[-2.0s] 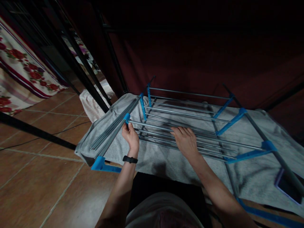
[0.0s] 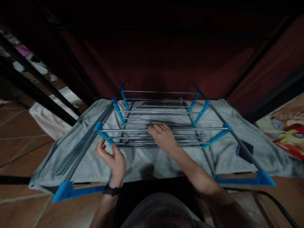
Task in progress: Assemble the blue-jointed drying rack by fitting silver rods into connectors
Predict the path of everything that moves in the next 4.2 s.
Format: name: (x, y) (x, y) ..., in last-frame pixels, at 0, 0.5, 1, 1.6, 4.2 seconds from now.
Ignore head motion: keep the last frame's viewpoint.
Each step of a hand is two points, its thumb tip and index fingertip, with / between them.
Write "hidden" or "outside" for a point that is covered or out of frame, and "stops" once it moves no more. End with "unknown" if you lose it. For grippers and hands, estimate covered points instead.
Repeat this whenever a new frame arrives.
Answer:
drying rack with silver rods and blue connectors: (161, 124) (166, 119) (164, 119) (165, 118) (163, 125)
left hand: (116, 143)/(106, 137) (187, 124)/(187, 118) (202, 135)/(206, 136) (205, 133)/(208, 137) (101, 115)/(114, 124)

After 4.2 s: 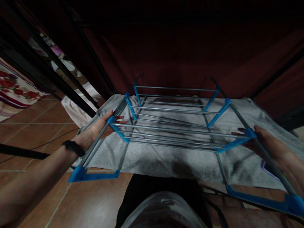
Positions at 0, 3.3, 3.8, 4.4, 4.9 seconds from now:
drying rack with silver rods and blue connectors: (175, 124) (171, 124) (170, 123) stops

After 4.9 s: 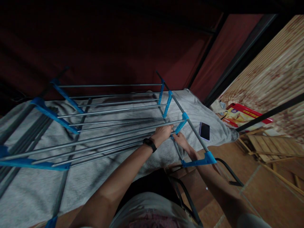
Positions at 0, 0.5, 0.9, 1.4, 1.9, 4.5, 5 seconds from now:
drying rack with silver rods and blue connectors: (122, 125) (123, 124) (122, 123) (122, 122) (121, 122) (130, 127) (131, 126)
left hand: (172, 132)/(174, 128) (179, 131)/(177, 128) (178, 130)/(178, 126) (179, 130)/(176, 128) (178, 130)/(175, 131) (68, 173)/(70, 173) (72, 173)/(74, 173)

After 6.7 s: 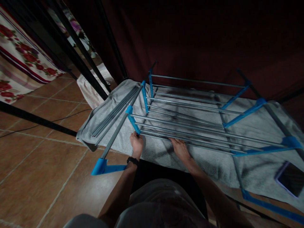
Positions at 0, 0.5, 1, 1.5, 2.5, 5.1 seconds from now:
right hand: (174, 144)/(168, 139) (175, 144)/(170, 139) (175, 143)/(170, 139) (175, 143)/(170, 140) (173, 146)/(169, 140) (163, 138)/(161, 136)

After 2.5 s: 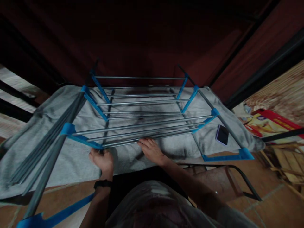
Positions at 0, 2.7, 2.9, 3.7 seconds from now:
left hand: (106, 151)/(102, 148) (103, 149)/(97, 143) unknown
right hand: (142, 148)/(137, 143) (129, 144)/(128, 142) stops

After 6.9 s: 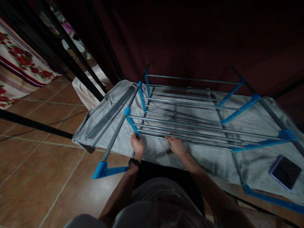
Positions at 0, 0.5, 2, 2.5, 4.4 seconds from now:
drying rack with silver rods and blue connectors: (183, 121) (181, 117) (178, 117) (178, 116) (175, 114)
right hand: (167, 141)/(165, 138) (167, 140)/(165, 138) (232, 148)/(235, 151) (231, 147)/(230, 150) (229, 150)/(227, 152)

